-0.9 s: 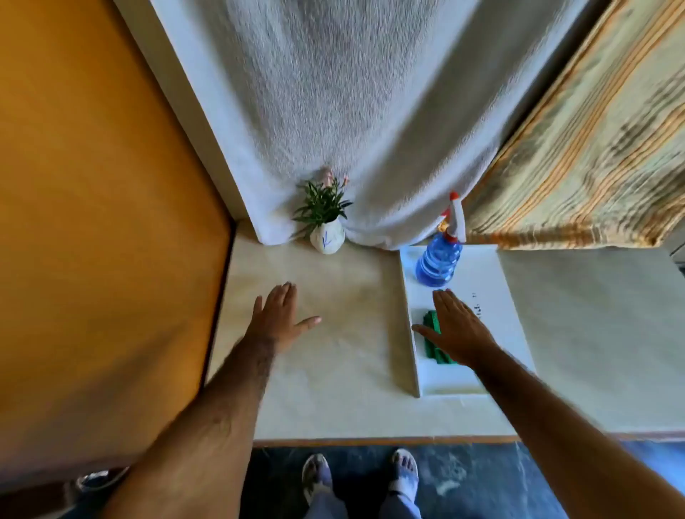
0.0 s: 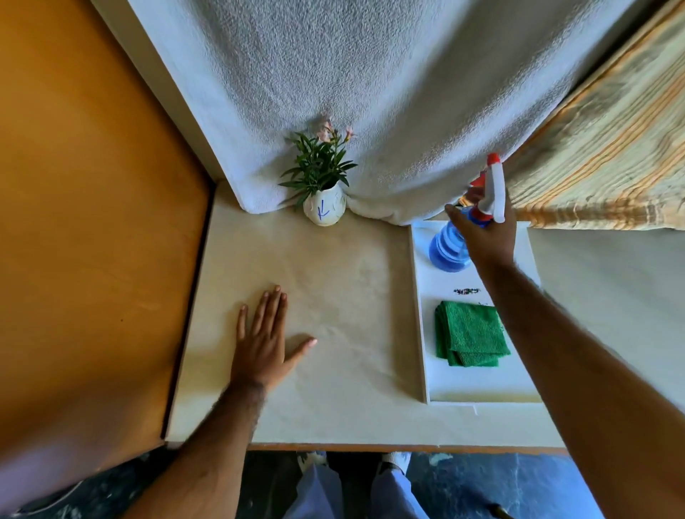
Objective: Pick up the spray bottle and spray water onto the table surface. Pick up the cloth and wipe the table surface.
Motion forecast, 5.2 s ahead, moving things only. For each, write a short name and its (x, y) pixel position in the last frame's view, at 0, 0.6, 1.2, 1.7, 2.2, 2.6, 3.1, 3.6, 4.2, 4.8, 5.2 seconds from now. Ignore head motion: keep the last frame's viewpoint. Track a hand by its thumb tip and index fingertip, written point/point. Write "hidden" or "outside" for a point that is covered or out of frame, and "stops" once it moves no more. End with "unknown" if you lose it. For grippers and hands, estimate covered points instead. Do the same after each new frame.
blue spray bottle: (463, 232) (382, 285) (364, 289) (394, 265) (462, 233) (458, 238) (467, 235) stops
green folded cloth: (471, 333) (471, 333) (471, 333) (471, 333) (471, 333) (471, 333) (461, 329) (339, 266) (306, 224) (302, 219) (305, 239)
right hand: (450, 209)/(471, 199) (356, 238)/(356, 233) (328, 239)/(341, 251) (385, 216)/(385, 219) (472, 198)/(473, 185) (447, 216)/(462, 207) (463, 359)/(460, 313) (357, 278)/(339, 258) (328, 234)/(309, 230) (318, 229)/(300, 227) (335, 252)/(304, 242)

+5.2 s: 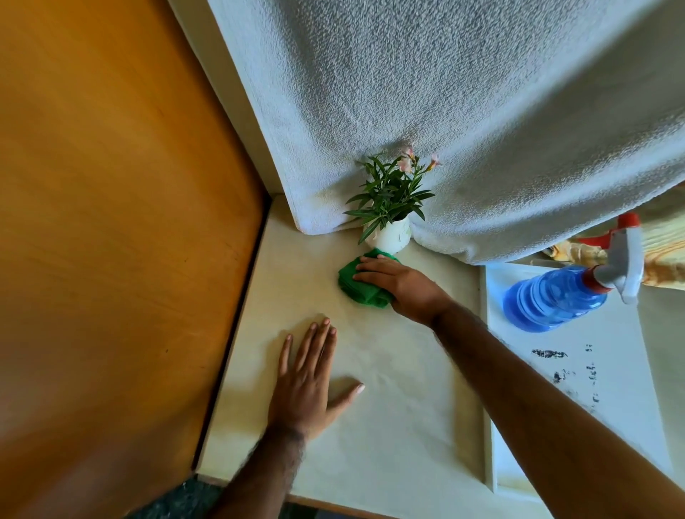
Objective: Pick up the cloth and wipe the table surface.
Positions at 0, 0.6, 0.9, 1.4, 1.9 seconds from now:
green folded cloth: (366, 278) (384, 270) (381, 286) (379, 282) (439, 331)
right hand: (393, 289)/(360, 275) (403, 279)/(376, 272) (408, 296)/(371, 274) (405, 294)/(373, 279) (450, 326)/(419, 298)

